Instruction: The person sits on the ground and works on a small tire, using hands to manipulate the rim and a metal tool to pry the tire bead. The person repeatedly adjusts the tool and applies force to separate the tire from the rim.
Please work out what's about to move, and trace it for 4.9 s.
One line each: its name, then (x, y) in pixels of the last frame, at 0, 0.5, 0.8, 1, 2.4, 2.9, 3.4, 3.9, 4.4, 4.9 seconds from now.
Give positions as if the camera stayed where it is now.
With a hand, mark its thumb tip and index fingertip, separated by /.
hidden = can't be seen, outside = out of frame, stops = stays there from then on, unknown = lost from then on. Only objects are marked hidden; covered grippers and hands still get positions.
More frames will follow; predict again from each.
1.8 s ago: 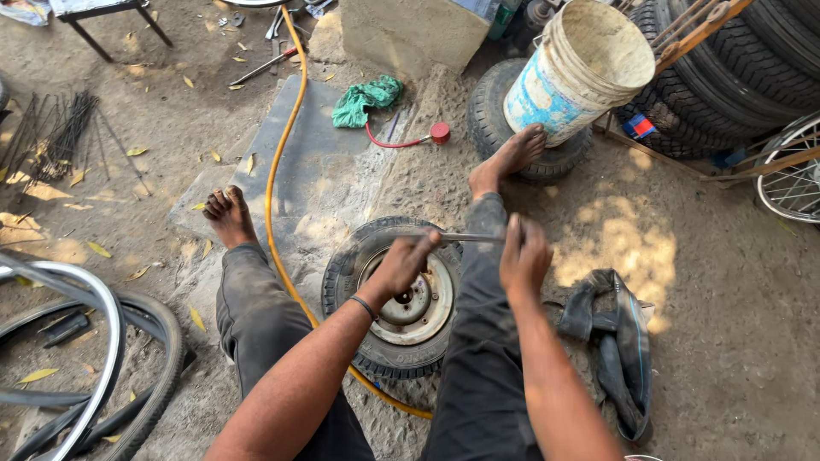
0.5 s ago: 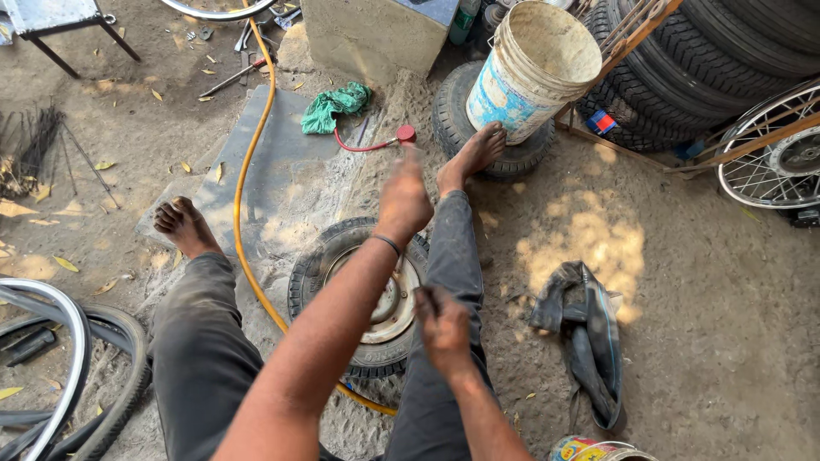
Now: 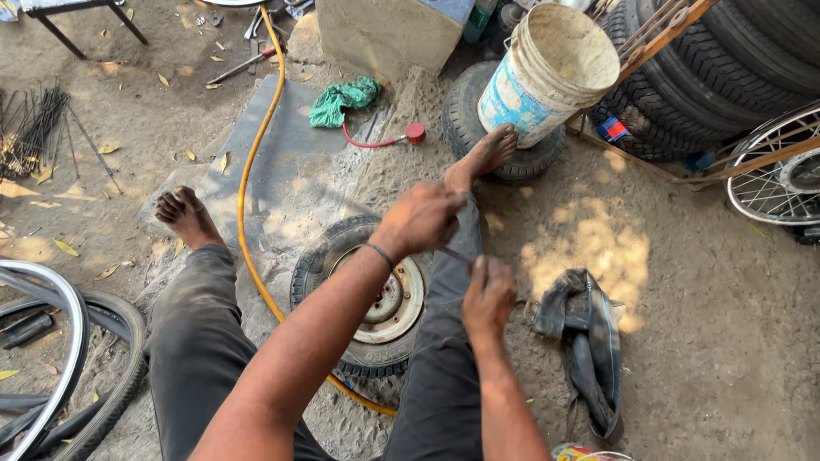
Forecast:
metal T-handle socket wrench: (442, 248) (429, 217) (415, 198) (405, 225) (421, 236) (417, 231) (411, 225) (407, 229) (392, 203) (346, 215)
left hand: (447, 219)/(455, 202) (415, 184)/(417, 132) (422, 212)/(420, 170) (422, 237)/(421, 196) (448, 195)/(433, 189) (448, 198)/(433, 193) (449, 207)/(436, 199) (452, 208)/(441, 199) (318, 220)/(308, 192) (366, 247)/(366, 246)
right hand: (477, 257)/(473, 268) (425, 282)/(428, 294) (450, 242)/(455, 238) (438, 193)/(445, 161) (448, 250)/(474, 271) (444, 259)/(467, 281) (435, 262)/(452, 273) (432, 261)/(441, 276) (403, 223)/(415, 222) (353, 231)/(368, 220)

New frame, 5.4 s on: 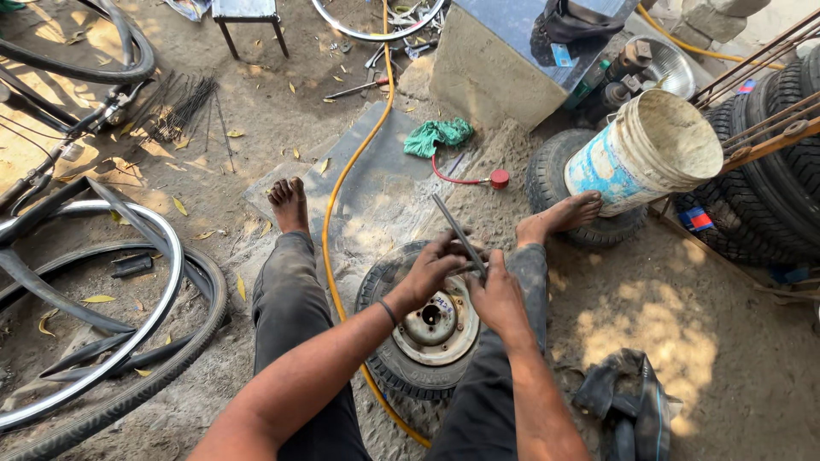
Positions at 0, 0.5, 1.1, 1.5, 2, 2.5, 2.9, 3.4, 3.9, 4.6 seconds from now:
metal T-handle socket wrench: (466, 246) (454, 280) (503, 259) (481, 281) (429, 257) (458, 268) (449, 288) (466, 286) (455, 273) (452, 253)
left hand: (460, 264)/(467, 244) (508, 294)/(504, 289) (481, 233)/(506, 217) (461, 336)/(475, 299) (412, 189)/(404, 193) (480, 206)/(460, 176) (494, 244)/(478, 214) (417, 247)/(406, 235) (471, 287)/(452, 242) (472, 202)/(462, 203)
right hand: (469, 272)/(482, 263) (535, 277)/(537, 279) (506, 296)/(504, 308) (507, 223)/(507, 218) (507, 308)/(506, 322) (445, 309)/(437, 328) (436, 312)/(426, 313) (440, 271)/(456, 273) (455, 285)/(469, 268) (462, 287)/(471, 305)

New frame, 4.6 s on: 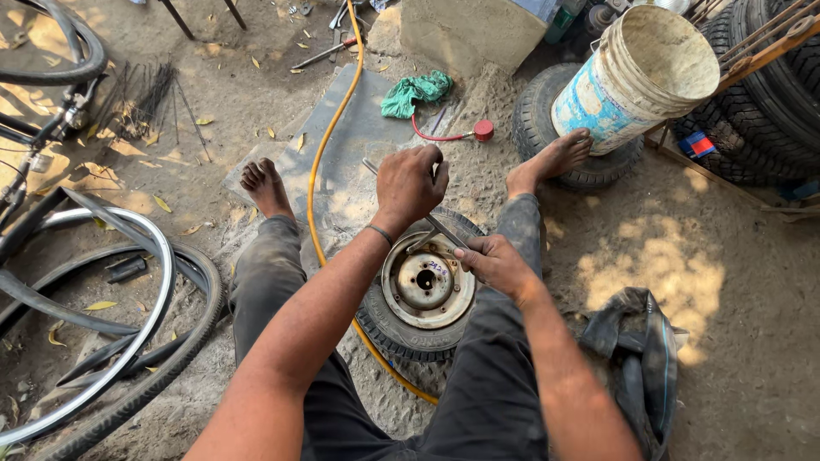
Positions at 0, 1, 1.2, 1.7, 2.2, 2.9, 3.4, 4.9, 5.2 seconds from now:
metal T-handle socket wrench: (433, 222) (447, 236) (436, 235) (438, 228) (446, 247) (500, 295) (504, 301) (502, 318) (500, 334)
left hand: (446, 167)/(436, 169) (374, 217)/(363, 198) (386, 214)/(375, 197) (395, 216)/(391, 205) outside (346, 271)/(337, 247) (350, 274)/(343, 252) outside/(241, 430) (321, 426)/(277, 393)
right hand: (449, 254)/(460, 271) (449, 236)/(434, 215) (427, 238)/(429, 230) (436, 234)/(428, 215) (438, 233)/(433, 236) (493, 279)/(486, 301) (500, 276)/(496, 294) (499, 298)/(484, 311) (503, 313)/(485, 324)

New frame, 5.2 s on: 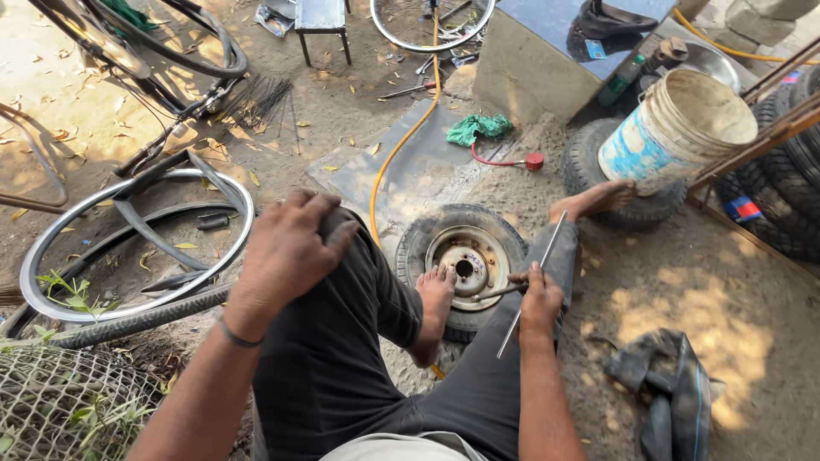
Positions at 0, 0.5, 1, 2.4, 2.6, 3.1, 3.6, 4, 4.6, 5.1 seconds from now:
metal T-handle socket wrench: (529, 284) (540, 280) (539, 286) (532, 292) (537, 287) (530, 291) (527, 315) (520, 282) (544, 292) (517, 290)
left hand: (359, 230)/(333, 197) (525, 296)/(510, 283) (556, 208)/(551, 198) (549, 294)/(573, 275) (489, 291)/(492, 268) (555, 215)/(552, 209) (512, 283)/(485, 275) (516, 212)/(503, 216) (481, 290)/(488, 279) (495, 216)/(504, 220)
right hand: (537, 263)/(517, 273) (596, 257)/(623, 260) (563, 349)/(547, 376) (525, 331)/(522, 329) (629, 299)/(621, 297) (529, 349)/(526, 374) (555, 322)/(537, 332) (553, 346)/(540, 373) (590, 302)/(585, 299) (562, 348)/(554, 379)

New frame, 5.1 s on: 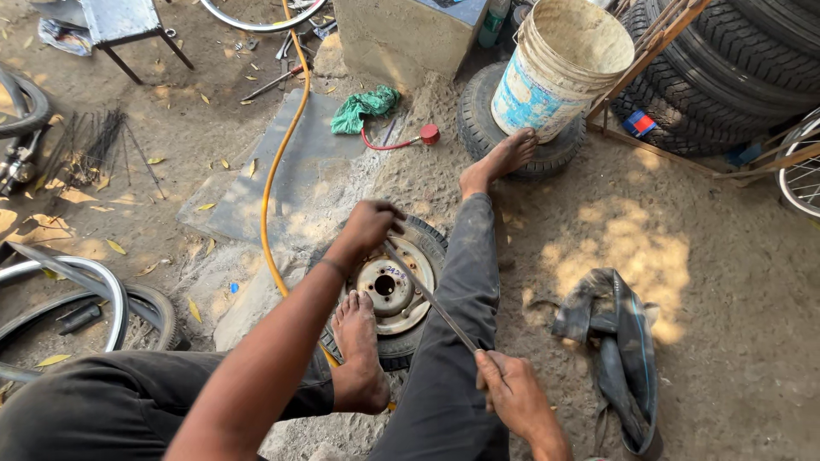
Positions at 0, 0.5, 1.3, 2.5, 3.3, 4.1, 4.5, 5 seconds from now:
metal T-handle socket wrench: (429, 297) (458, 299) (438, 259) (448, 267) (468, 213) (462, 229) (471, 229) (464, 252)
left hand: (389, 222)/(401, 222) (447, 223)/(458, 216) (377, 220)/(367, 217) (367, 264)/(360, 263) (369, 264)/(359, 264) (437, 242)/(425, 244) (435, 171)/(426, 156) (478, 209)/(472, 196)
right hand: (484, 349)/(485, 381) (459, 350)/(455, 358) (446, 272)/(437, 230) (442, 275)/(438, 255) (463, 219)/(457, 213) (458, 216)/(464, 217) (527, 268)/(524, 279) (437, 288)/(439, 299)

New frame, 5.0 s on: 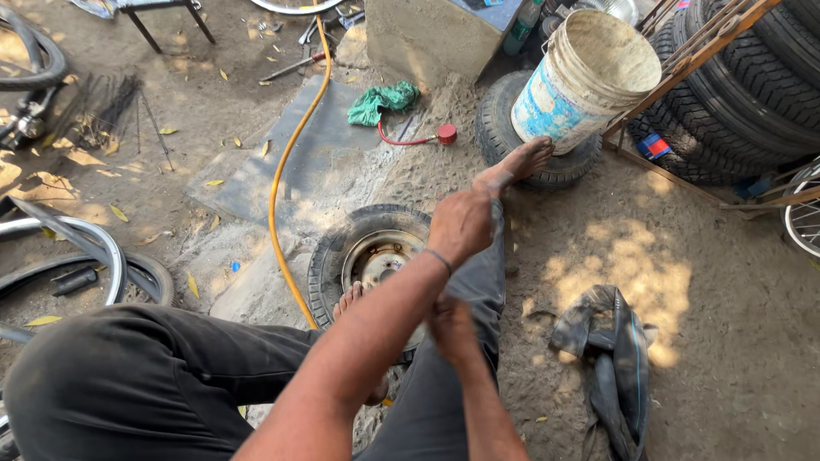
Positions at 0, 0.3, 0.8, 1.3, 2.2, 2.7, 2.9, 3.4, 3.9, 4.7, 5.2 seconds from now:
metal T-handle socket wrench: (464, 256) (444, 227) (468, 267) (477, 247) (467, 245) (470, 237) (471, 237) (465, 215) (463, 226) (459, 245) (447, 195)
left hand: (481, 213)/(475, 199) (506, 252)/(490, 234) (476, 209)/(465, 169) (477, 257)/(476, 226) (500, 186)/(510, 174) (458, 283)/(457, 272) (475, 259)/(471, 248) (462, 133)/(448, 102) (530, 173)/(552, 144) (450, 281)/(442, 238) (458, 160)/(442, 158)
right hand: (434, 290)/(435, 301) (546, 239)/(545, 237) (473, 332)/(459, 350) (506, 202)/(498, 202) (385, 294)/(378, 282) (501, 244)/(498, 243) (521, 181)/(519, 184) (488, 295)/(480, 318) (390, 343)/(379, 348) (452, 248)/(480, 214) (450, 204)/(487, 216)

